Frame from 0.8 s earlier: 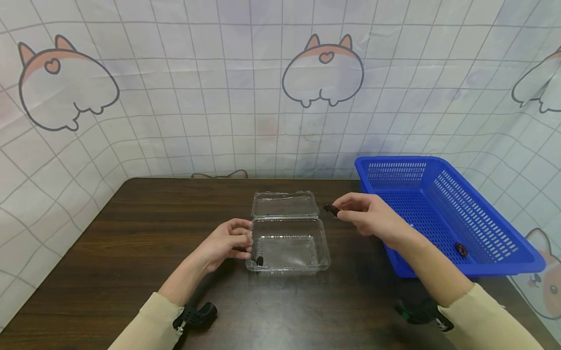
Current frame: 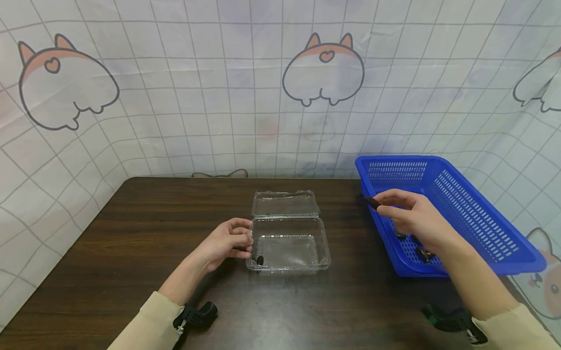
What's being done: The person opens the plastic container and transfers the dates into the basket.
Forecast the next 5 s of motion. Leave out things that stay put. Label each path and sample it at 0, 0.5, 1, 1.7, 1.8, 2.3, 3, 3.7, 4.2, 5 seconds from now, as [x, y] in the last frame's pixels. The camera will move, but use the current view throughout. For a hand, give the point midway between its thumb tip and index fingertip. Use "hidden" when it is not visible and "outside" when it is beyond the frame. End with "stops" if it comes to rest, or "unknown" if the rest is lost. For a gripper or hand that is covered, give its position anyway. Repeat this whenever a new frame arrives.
dark brown date: [372, 202] [389, 206] [404, 207] hidden hidden hidden hidden hidden hidden hidden
right hand: [371, 204] [389, 208] [404, 210] [407, 213] [404, 212] [378, 209] [336, 210] [290, 231] [272, 242] [261, 255]

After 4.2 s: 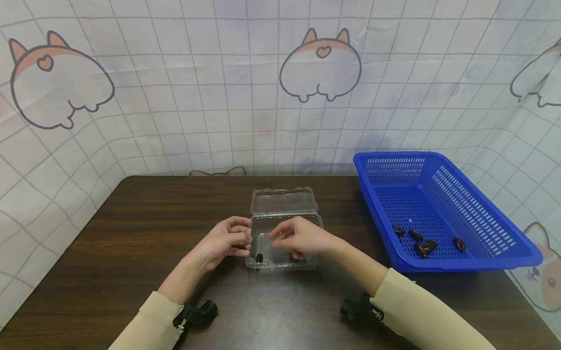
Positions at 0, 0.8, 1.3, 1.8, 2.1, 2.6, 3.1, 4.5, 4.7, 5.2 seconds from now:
dark brown date: [259, 258] [259, 258] [259, 258] [261, 258] [259, 257] [263, 246] [277, 235] [345, 207] [358, 205] [386, 207]
right hand: [270, 240] [260, 253] [261, 255] [263, 255] [262, 254] [264, 241] [277, 230] [342, 205] [353, 204] [382, 204]

